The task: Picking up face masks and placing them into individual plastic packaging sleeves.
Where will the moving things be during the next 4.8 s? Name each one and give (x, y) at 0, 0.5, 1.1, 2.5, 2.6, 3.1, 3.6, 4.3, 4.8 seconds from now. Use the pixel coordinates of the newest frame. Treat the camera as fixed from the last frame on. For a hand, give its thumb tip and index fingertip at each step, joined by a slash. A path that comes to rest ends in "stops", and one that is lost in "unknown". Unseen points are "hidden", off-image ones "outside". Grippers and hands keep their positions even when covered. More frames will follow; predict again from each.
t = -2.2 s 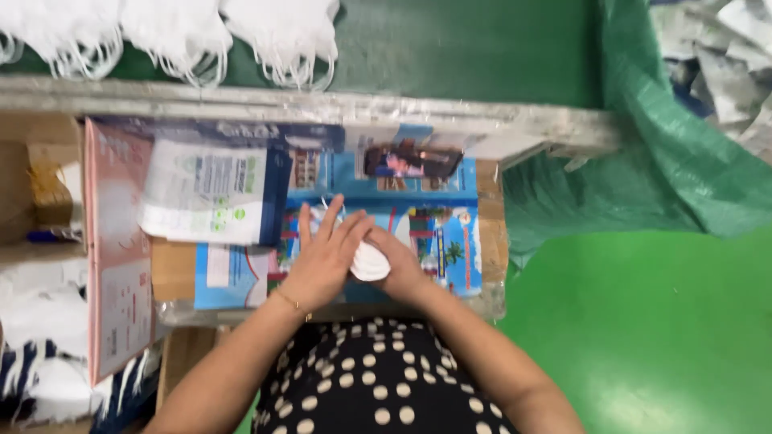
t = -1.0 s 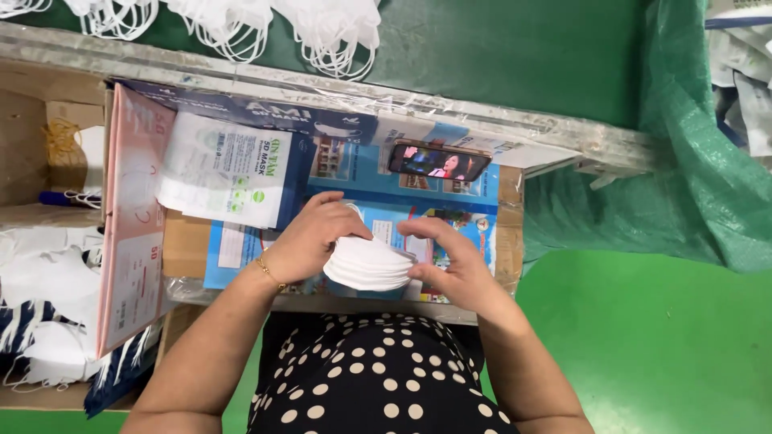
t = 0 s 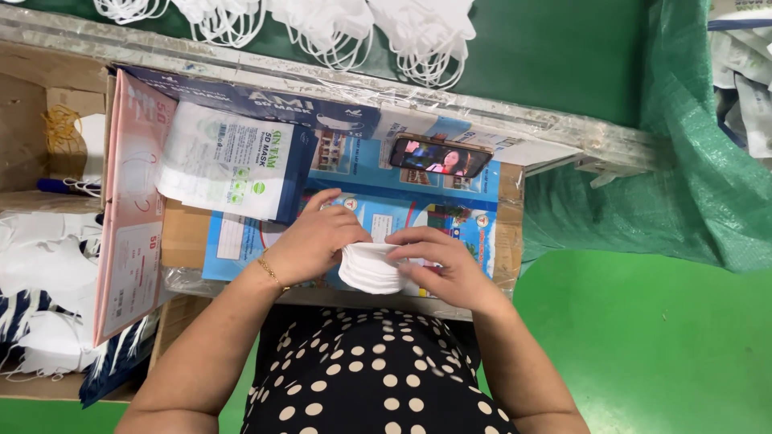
stack of white face masks: (372, 268) (373, 266) (372, 265) (375, 263) (373, 264) (374, 261) (381, 261) (390, 254) (410, 217)
single white face mask: hidden hidden hidden hidden hidden hidden (391, 236) (383, 227) (80, 106)
left hand: (349, 249)/(366, 244) (344, 245)/(353, 243) (342, 243)/(344, 243) (340, 248)/(350, 246) (342, 246)/(349, 246) (339, 251)/(349, 245) (376, 268)/(363, 197) (351, 244)/(351, 230) (63, 99)/(17, 64)
right hand: (403, 273)/(392, 258) (400, 269)/(395, 249) (400, 265)/(394, 250) (403, 263)/(399, 259) (401, 270)/(392, 261) (394, 292)/(390, 257) (384, 256)/(413, 197) (387, 245)/(388, 212) (418, 222)/(421, 197)

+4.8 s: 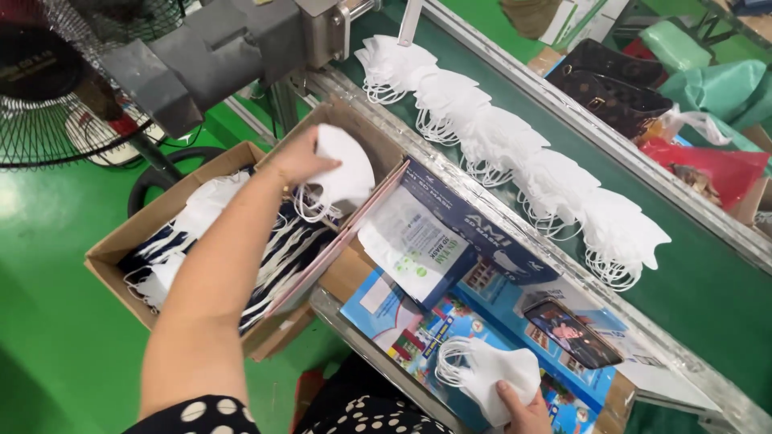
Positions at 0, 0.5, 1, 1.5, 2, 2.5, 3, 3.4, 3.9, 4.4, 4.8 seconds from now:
stack of white face masks: (495, 376) (497, 362) (489, 363) (477, 366) (449, 367) (461, 373) (476, 344) (492, 357) hidden hidden hidden
single white face mask: (341, 169) (356, 186) stops
white and navy plastic sleeve: (417, 245) (417, 245) (417, 245) (417, 245) (417, 245) (414, 246) (457, 278) (467, 307) (470, 396) (492, 402) outside
left hand: (339, 162)/(330, 134) (449, 281)/(455, 272) (438, 278)/(435, 264) (439, 269)/(433, 266) (440, 267)/(430, 261) (440, 274)/(442, 266) (468, 333)/(464, 317) (480, 355)/(472, 350) (497, 369)/(491, 362) (513, 390)/(504, 384) (634, 322)/(657, 289)
right hand: (502, 386)/(512, 364) (499, 386)/(509, 375) (483, 387)/(493, 359) (472, 390)/(480, 362) (457, 384)/(460, 362) (468, 391)/(468, 370) (474, 368)/(482, 350) (479, 375)/(482, 362) (469, 413)/(469, 399) (501, 392)/(501, 385) outside

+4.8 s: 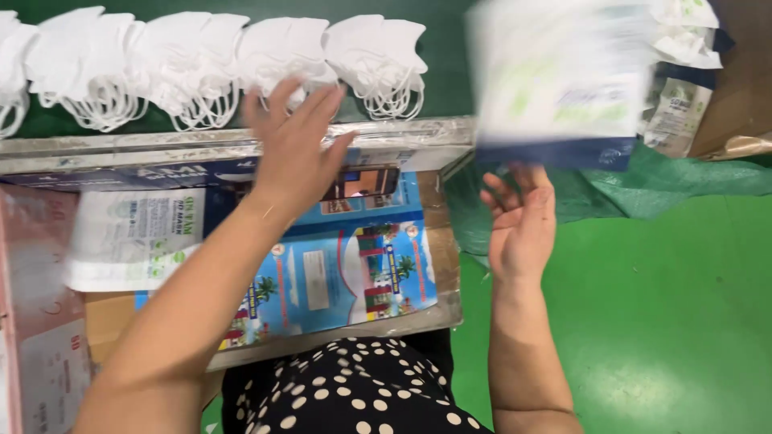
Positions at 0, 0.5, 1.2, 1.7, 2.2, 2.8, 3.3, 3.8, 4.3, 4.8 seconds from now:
white and navy plastic sleeve: (558, 82) (581, 59) stops
stack of white face masks: (376, 58) (403, 47) (332, 270) (344, 297) (323, 275) (332, 259) hidden hidden hidden hidden
white and navy plastic sleeve: (145, 239) (145, 239) (145, 239) (145, 239) (125, 251) (259, 253) (286, 308) (297, 301) (328, 274) (653, 95)
stack of white face masks: (283, 54) (283, 54) (283, 54) (283, 54) (283, 54) (283, 54) (283, 54) (283, 54) (283, 54) (380, 52)
left hand: (350, 139)/(339, 93) (399, 69)/(411, 42) (303, 290)/(294, 225) (241, 261)/(240, 230) (197, 233)/(185, 233) (312, 279)/(300, 280) (297, 261)/(293, 261) (310, 276)/(303, 268) (316, 256)/(312, 248) (371, 69)/(364, 48)
right hand: (532, 191)/(524, 187) (479, 240)/(476, 224) (358, 285)/(359, 267) (371, 305)/(366, 295) (356, 292)/(333, 275) (319, 276)/(318, 268) (336, 309)/(318, 298) (327, 283)/(324, 271) (362, 275)/(366, 271) (455, 226)/(450, 210)

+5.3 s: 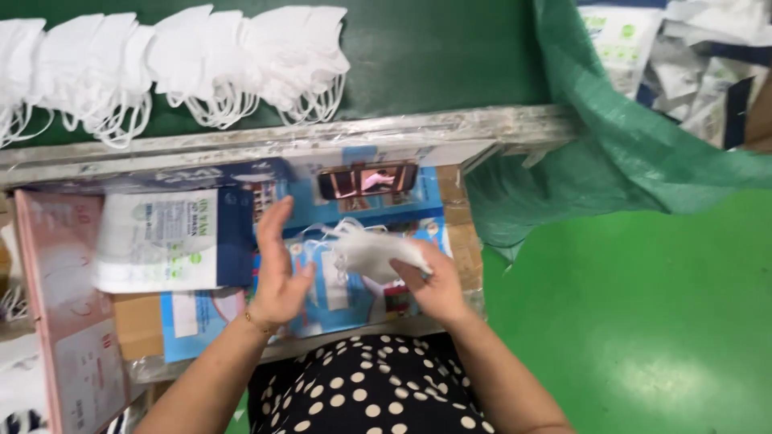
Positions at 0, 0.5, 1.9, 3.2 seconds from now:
stack of white face masks: (374, 253) (351, 279) (339, 261) hidden
white and navy plastic sleeve: (172, 239) (172, 239) (277, 253) (336, 278)
left hand: (311, 258)/(288, 197) (296, 276)/(298, 231) (322, 281)/(313, 274) (317, 255)/(307, 238)
right hand: (392, 268)/(400, 241) (366, 283)/(357, 261) (331, 282)/(324, 255) (371, 263)/(376, 257)

